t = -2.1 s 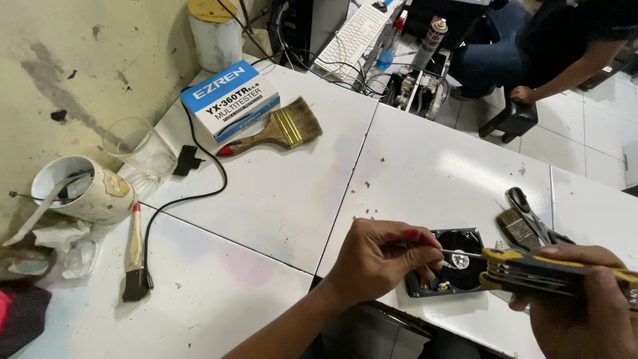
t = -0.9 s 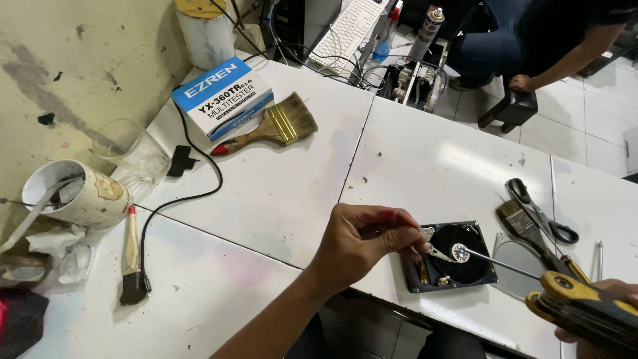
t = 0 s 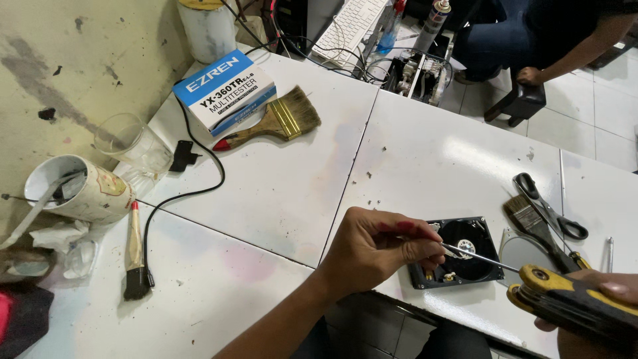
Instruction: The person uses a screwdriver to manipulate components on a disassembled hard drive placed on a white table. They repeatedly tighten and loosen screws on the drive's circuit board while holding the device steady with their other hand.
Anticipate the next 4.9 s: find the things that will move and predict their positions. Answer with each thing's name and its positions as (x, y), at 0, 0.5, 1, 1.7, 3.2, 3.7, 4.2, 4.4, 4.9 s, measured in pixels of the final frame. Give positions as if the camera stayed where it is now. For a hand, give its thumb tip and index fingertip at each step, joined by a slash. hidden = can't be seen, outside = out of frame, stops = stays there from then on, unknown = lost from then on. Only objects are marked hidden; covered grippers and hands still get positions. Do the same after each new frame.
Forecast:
yellow and black folding screwdriver set: (570, 301) (560, 297) (554, 276) (539, 267) (472, 216) (468, 210) (468, 210) hidden hidden
open hard drive: (455, 252) (455, 252) (455, 252) (455, 252) (455, 252) (455, 252) (455, 252) (394, 244) (392, 242)
left hand: (438, 248)/(440, 245) (432, 243)/(431, 244) (428, 247)/(429, 242) (429, 250)/(428, 239) (407, 240)/(402, 233) (404, 224)/(409, 225) (409, 228)/(409, 219) (406, 297)/(414, 221) (419, 302)/(405, 215)
right hand: outside/(610, 284) (613, 314)/(576, 278) (584, 274)/(551, 259) (569, 261)/(540, 251) (478, 252)/(458, 211) (414, 236)/(412, 224) (423, 217)/(425, 209) (429, 220)/(425, 213) (426, 213)/(422, 210)

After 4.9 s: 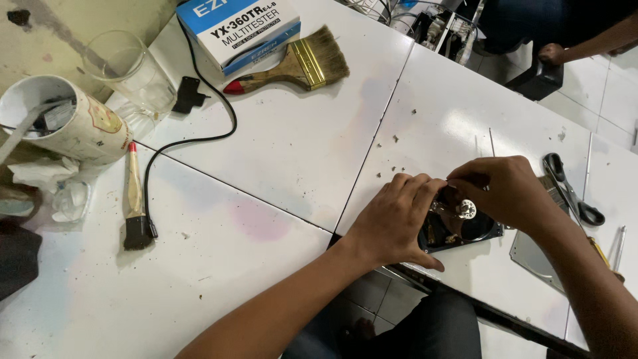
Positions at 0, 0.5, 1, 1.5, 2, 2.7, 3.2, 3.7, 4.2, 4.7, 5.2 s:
left hand: (440, 274)/(440, 184) (426, 273)/(439, 169) (427, 271)/(438, 169) (426, 271)/(437, 173) (427, 270)/(438, 173) (427, 270)/(437, 175) (427, 271)/(436, 176) (427, 271)/(436, 176) (428, 271)/(436, 175) (428, 272)/(435, 177) (427, 264)/(436, 173)

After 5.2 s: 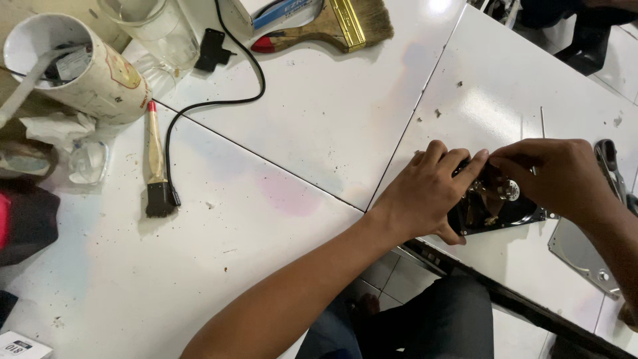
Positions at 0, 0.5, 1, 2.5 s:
yellow and black folding screwdriver set: hidden hidden (547, 174) (617, 174)
right hand: (496, 162)/(495, 159) (498, 163)/(496, 155) (556, 184)/(560, 182) (629, 169)/(635, 174)

